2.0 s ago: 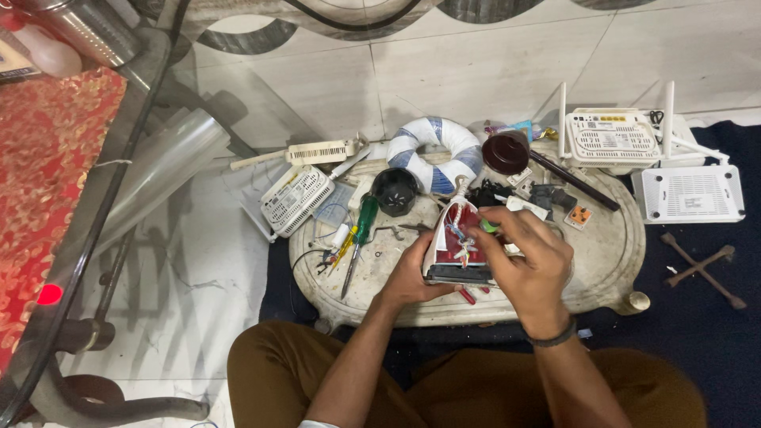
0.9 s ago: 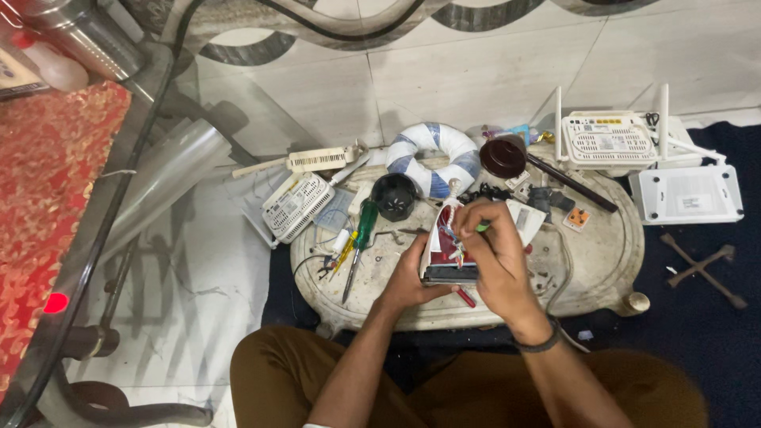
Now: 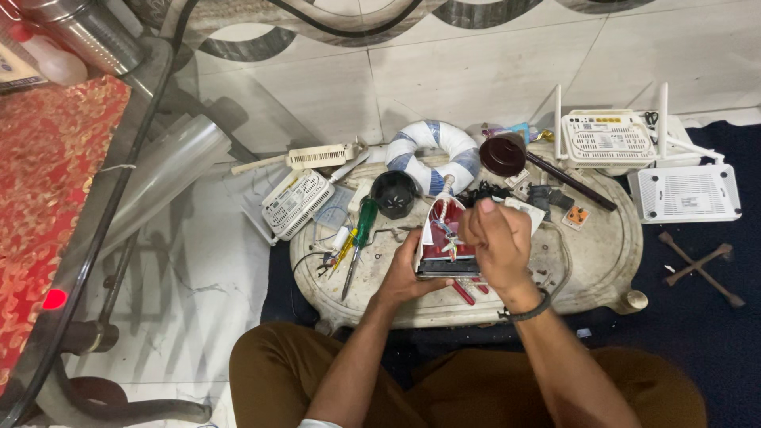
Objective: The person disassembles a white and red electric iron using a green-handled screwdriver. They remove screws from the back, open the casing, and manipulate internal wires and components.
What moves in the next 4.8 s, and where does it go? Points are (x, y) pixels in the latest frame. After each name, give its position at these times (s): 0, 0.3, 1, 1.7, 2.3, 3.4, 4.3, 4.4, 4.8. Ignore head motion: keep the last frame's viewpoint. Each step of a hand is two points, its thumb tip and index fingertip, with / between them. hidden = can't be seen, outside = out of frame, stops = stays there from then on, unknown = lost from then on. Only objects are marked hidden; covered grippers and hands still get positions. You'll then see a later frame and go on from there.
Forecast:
right hand: (492, 201)/(490, 241) (508, 175)/(494, 210) (487, 177)/(474, 212) (464, 186)/(472, 226) (477, 208)/(466, 210) (462, 225)/(453, 202) (452, 222)/(464, 201) (452, 220)/(461, 197) (471, 223)/(472, 201)

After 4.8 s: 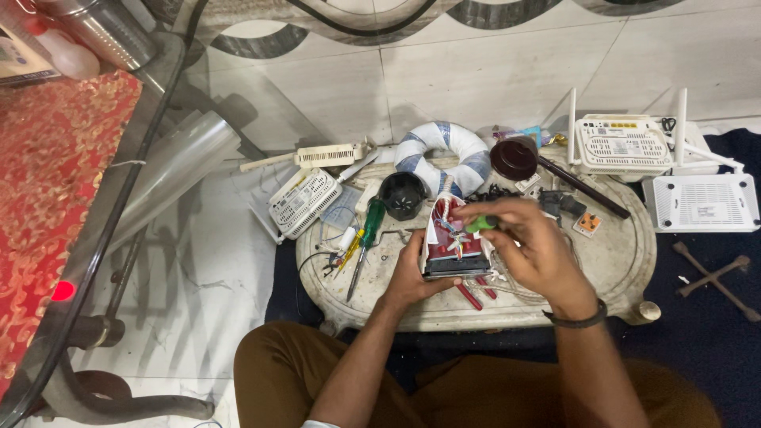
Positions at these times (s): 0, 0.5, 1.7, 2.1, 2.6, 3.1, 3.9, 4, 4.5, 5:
right hand: (484, 227)/(486, 206) (465, 225)/(479, 198) (479, 229)/(477, 200) (478, 225)/(483, 202) (483, 226)/(485, 190) (474, 225)/(486, 201) (472, 231)/(472, 206) (476, 228)/(468, 205) (474, 229)/(472, 202) (470, 227)/(478, 202)

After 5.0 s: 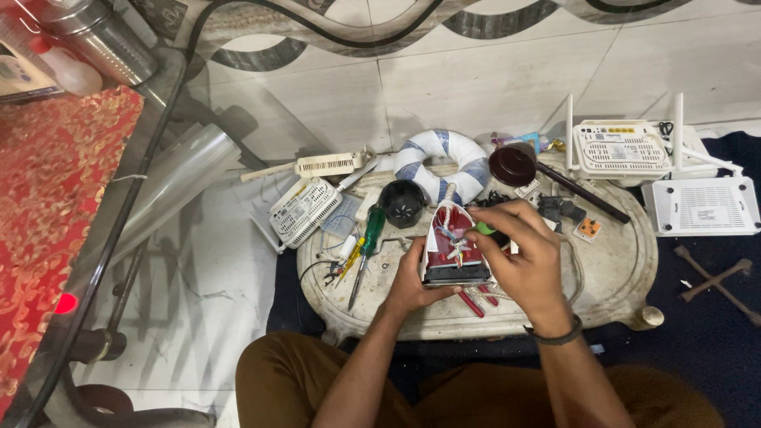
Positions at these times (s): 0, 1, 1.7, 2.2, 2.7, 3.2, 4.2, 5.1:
light green screwdriver with black cap: (482, 228) (476, 225) (473, 226) (478, 227) (484, 224) (488, 221) (475, 239) (464, 245)
right hand: (469, 235)/(476, 209) (467, 235)/(468, 205) (467, 235)/(470, 214) (471, 232)/(473, 209) (475, 235)/(484, 197) (489, 228)/(493, 183) (457, 239)/(462, 225) (467, 253)/(461, 235)

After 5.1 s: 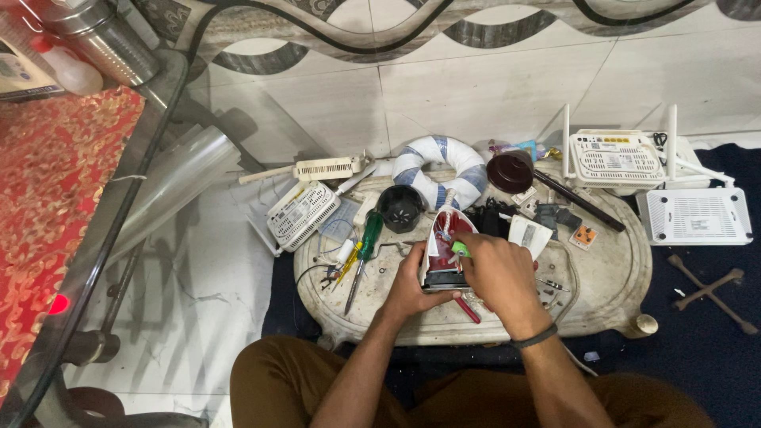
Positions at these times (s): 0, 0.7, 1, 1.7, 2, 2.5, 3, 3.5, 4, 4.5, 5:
white and red electric iron: (448, 251) (442, 237) (426, 228) (422, 229) (425, 230) (431, 231) (433, 234) (439, 240) (448, 245) stops
light green screwdriver with black cap: (460, 248) (467, 251) (444, 284) (408, 305) (412, 302) (420, 297) (444, 293) (524, 228) (528, 224) (522, 228) (507, 232)
left hand: (460, 295)/(440, 248) (453, 280)/(434, 235) (437, 266)/(416, 226) (435, 268)/(411, 229) (437, 270)/(413, 230) (441, 272)/(418, 230) (442, 273)/(420, 231) (446, 282)/(427, 234) (452, 289)/(435, 239) stops
right hand: (464, 256)/(457, 239) (445, 256)/(445, 247) (432, 300)/(432, 290) (414, 300)/(411, 294) (418, 300)/(415, 293) (416, 300)/(417, 286) (433, 306)/(433, 305) (537, 233)/(512, 236) (530, 225)/(513, 232) (520, 229)/(506, 235) (508, 239)/(492, 240)

